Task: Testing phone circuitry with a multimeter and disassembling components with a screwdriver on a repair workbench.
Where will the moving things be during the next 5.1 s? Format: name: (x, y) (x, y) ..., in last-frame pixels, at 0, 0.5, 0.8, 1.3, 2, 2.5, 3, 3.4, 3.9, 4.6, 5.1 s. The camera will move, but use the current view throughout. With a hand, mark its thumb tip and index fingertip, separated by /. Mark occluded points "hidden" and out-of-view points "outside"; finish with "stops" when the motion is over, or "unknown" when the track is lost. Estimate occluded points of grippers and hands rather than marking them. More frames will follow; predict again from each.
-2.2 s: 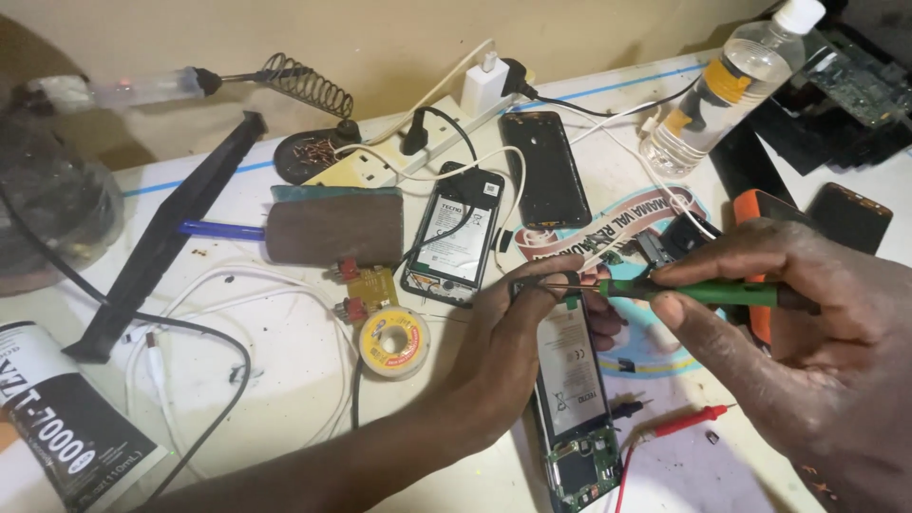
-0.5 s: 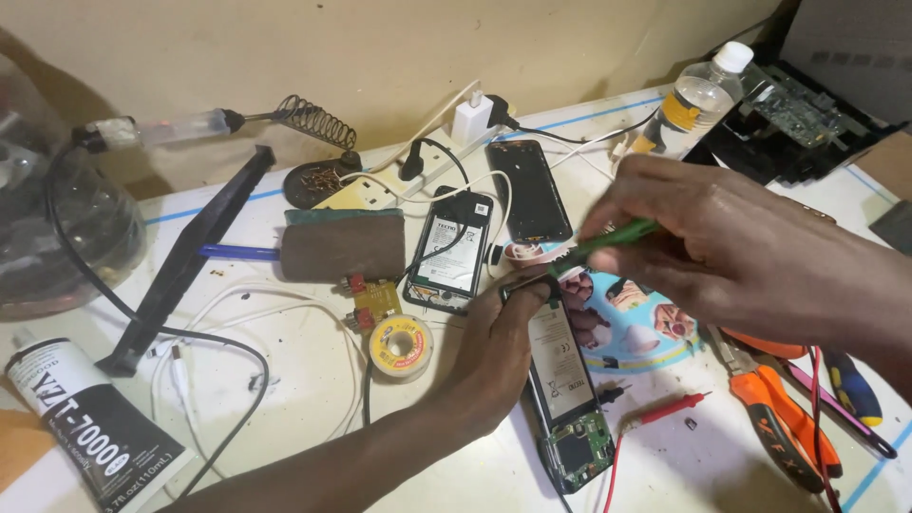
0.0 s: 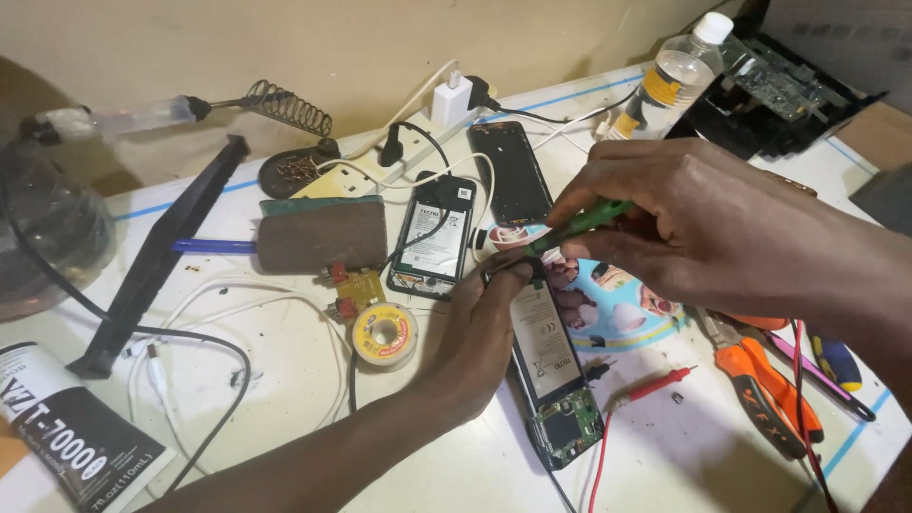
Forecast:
opened Tecno smartphone: (544, 356) (549, 317) (554, 253) (603, 245) (588, 325) (587, 323) (578, 328) (579, 330) (578, 332) (587, 327) (578, 338)
green precision screwdriver: (581, 225) (621, 286) (651, 229) (696, 180) (649, 208) (646, 212) (618, 223) (613, 225) (611, 226) (639, 227) (626, 235)
left hand: (519, 268)/(547, 256) (499, 205)/(540, 200) (505, 179)/(514, 155) (585, 289)/(580, 260) (571, 264)/(600, 269) (571, 278)/(579, 263) (560, 281)/(565, 264) (553, 288)/(575, 267) (570, 289)/(569, 264) (576, 285)/(584, 262) (561, 290)/(568, 280)
right hand: (568, 251)/(553, 236) (611, 335)/(587, 270) (627, 300)/(640, 225) (677, 215)/(695, 166) (619, 258)/(646, 205) (624, 269)/(640, 211) (585, 285)/(604, 214) (578, 288)/(600, 215) (586, 282)/(600, 216) (612, 276)/(625, 216) (600, 281)/(615, 223)

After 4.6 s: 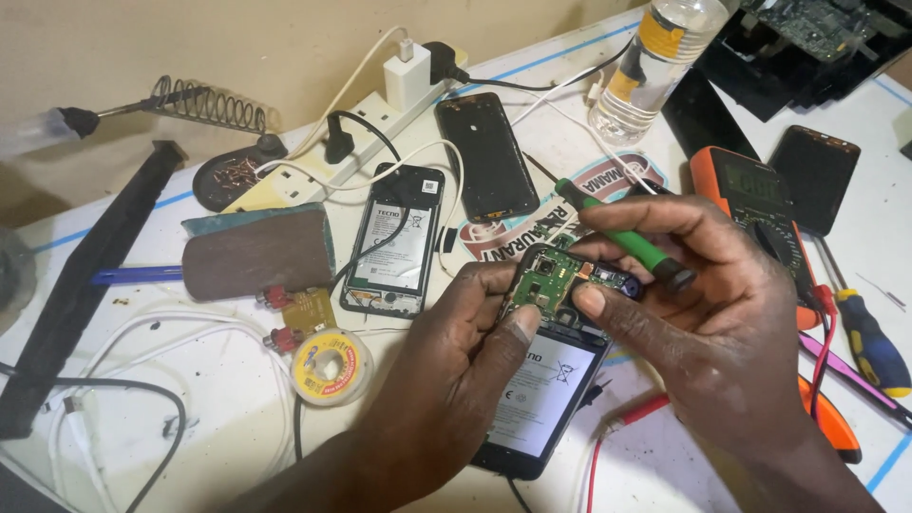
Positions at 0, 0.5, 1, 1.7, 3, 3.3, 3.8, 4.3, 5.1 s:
opened Tecno smartphone: (550, 365) (540, 376) (551, 388) (587, 450) (542, 405) (550, 400) (552, 397) (556, 399) (544, 408)
green precision screwdriver: (616, 231) (596, 243) (620, 226) (535, 289) stops
black motherboard cover with QR sticker: hidden hidden hidden hidden hidden hidden (698, 202) (706, 219) (610, 312)
left hand: (532, 315)/(550, 276) (520, 316)/(533, 297) (575, 376)/(576, 303) (620, 475)/(652, 412) (575, 392)/(584, 324) (572, 388)/(588, 329) (576, 381)/(585, 328) (572, 386)/(582, 301) (531, 346)/(584, 319)
right hand: (579, 300)/(596, 220) (563, 308)/(583, 230) (610, 249)/(602, 215) (603, 293)/(594, 289) (702, 251)/(710, 232) (684, 238)/(675, 217) (742, 201)/(731, 204) (761, 224)/(760, 196) (637, 364)/(646, 275)

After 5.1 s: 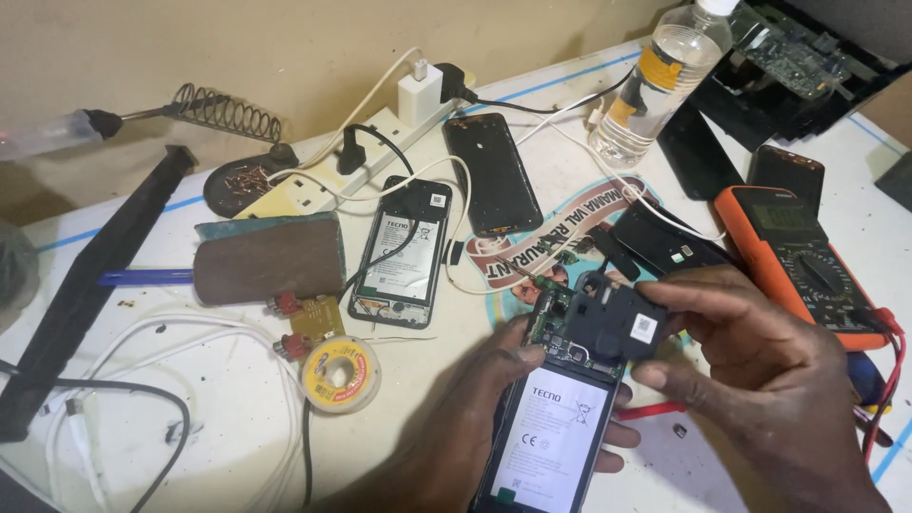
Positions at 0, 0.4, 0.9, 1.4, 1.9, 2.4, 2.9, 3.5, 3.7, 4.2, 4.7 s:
opened Tecno smartphone: (553, 413) (550, 415) (552, 411) (555, 418) (559, 420) (567, 431) (609, 471) (547, 429) (528, 406) (524, 398) (505, 373)
green precision screwdriver: (549, 285) (549, 285) (549, 285) (549, 285) (549, 285) (549, 285) (549, 285) (756, 260) (824, 262) (814, 274) (783, 272)
black motherboard cover with QR sticker: (616, 322) (583, 335) (578, 331) (578, 338) (576, 341) (588, 364) (637, 420) (563, 347) (538, 321) (532, 318) (494, 284)
left hand: (542, 352)/(590, 329) (541, 366)/(587, 319) (550, 350)/(586, 309) (550, 352)/(595, 330) (560, 348)/(591, 340) (572, 357)/(599, 355) (604, 429)/(631, 416) (588, 413)/(625, 357) (560, 385)/(585, 344) (562, 388)/(579, 333) (549, 362)/(553, 294)
right hand: (642, 372)/(650, 288) (611, 385)/(620, 305) (607, 384)/(612, 306) (632, 356)/(635, 320) (599, 388)/(612, 326) (608, 340)/(595, 322) (648, 287)/(636, 280) (730, 260)/(742, 241) (795, 251)/(801, 260) (762, 262)/(759, 258) (759, 263)/(767, 269)

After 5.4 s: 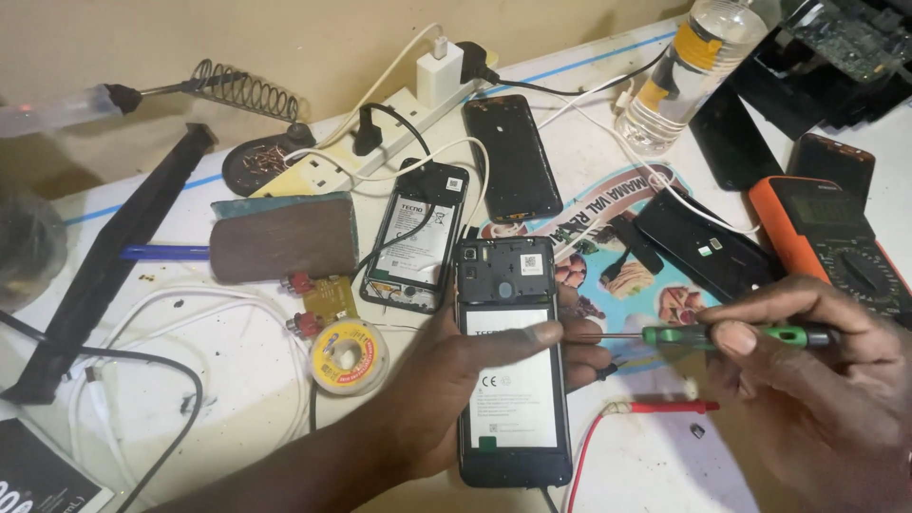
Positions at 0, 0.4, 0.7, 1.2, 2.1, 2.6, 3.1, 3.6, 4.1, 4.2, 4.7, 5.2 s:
opened Tecno smartphone: (510, 361) (507, 360) (512, 364) (512, 364) (515, 364) (516, 365) (519, 365) (513, 366) (519, 381) (520, 382) (525, 386) (517, 398)
green precision screwdriver: (705, 336) (698, 343) (712, 343) (717, 343) (727, 347) (666, 347) (634, 338) (593, 315) (571, 338) (585, 328) (597, 334) (637, 258)
black motherboard cover with QR sticker: (504, 271) (502, 269) (507, 274) (506, 274) (512, 277) (514, 278) (513, 277) (503, 278) (511, 286) (511, 287) (515, 291) (522, 297)
left hand: (556, 337)/(577, 302) (538, 302)/(575, 298) (556, 343)/(576, 297) (571, 337)/(568, 302) (565, 336)/(549, 295) (566, 353)/(563, 286) (562, 358)/(539, 287) (554, 346)/(536, 289) (526, 285)/(562, 290) (525, 286)/(558, 290) (530, 286)/(571, 300) (552, 316)/(576, 314)
right hand: (726, 327)/(715, 314) (702, 336)/(719, 332) (720, 336)/(738, 325) (736, 338)/(747, 332) (731, 344)/(748, 329) (668, 328)/(684, 312) (640, 345)/(625, 292) (621, 315)/(602, 263) (599, 300)/(651, 281) (599, 305)/(627, 279) (614, 306)/(615, 290) (639, 288)/(623, 240)

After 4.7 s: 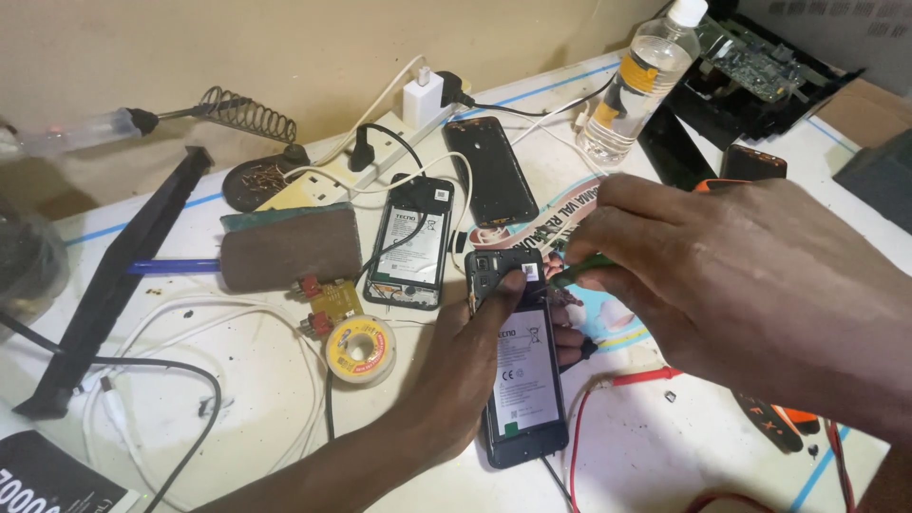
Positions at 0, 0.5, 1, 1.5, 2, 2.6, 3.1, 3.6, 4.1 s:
green precision screwdriver: (587, 266) (614, 222) (617, 228) (746, 231) (746, 230) (720, 234) (732, 234) (720, 241) (735, 241)
left hand: (520, 269)/(553, 282) (542, 287)/(559, 292) (559, 303)/(564, 306) (553, 319)/(567, 290) (555, 327)/(565, 293) stops
right hand: (591, 277)/(590, 266) (608, 265)/(592, 228) (621, 244)/(601, 220) (759, 221)/(755, 221) (757, 222)/(755, 224) (727, 223)/(729, 224) (739, 223)/(736, 224) (727, 227)/(732, 228) (743, 226)/(749, 229)

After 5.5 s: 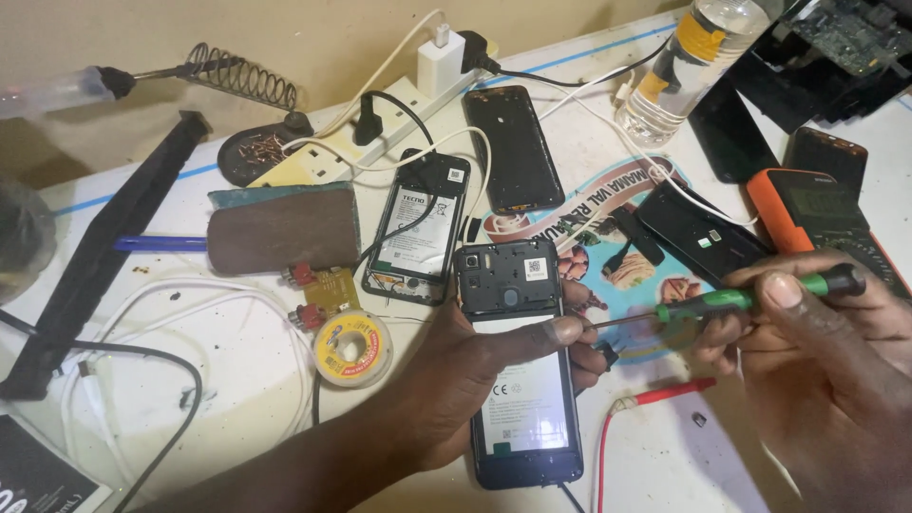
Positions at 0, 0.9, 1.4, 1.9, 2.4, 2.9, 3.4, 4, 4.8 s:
opened Tecno smartphone: (519, 363) (517, 359) (520, 361) (523, 365) (527, 368) (523, 368) (514, 356) (493, 376) (501, 369)
green precision screwdriver: (727, 301) (732, 323) (745, 324) (689, 287) (670, 279) (655, 232) (718, 284) (642, 266) (807, 227)
black motherboard cover with QR sticker: (509, 276) (503, 273) (508, 274) (516, 278) (520, 279) (519, 281) (501, 270) (464, 295) (475, 288)
left hand: (579, 332)/(582, 302) (576, 320)/(574, 290) (567, 316)/(577, 286) (570, 326)/(591, 311) (581, 332)/(590, 314) (577, 334)/(583, 316) (557, 335)/(571, 283) (555, 352)/(564, 295) (557, 333)/(562, 287)
right hand: (778, 283)/(756, 285) (778, 316)/(756, 303) (804, 331)/(781, 310) (706, 295)/(711, 271) (686, 286)/(683, 251) (657, 247)/(661, 207) (714, 281)/(755, 270) (686, 273)/(683, 250) (781, 241)/(794, 216)

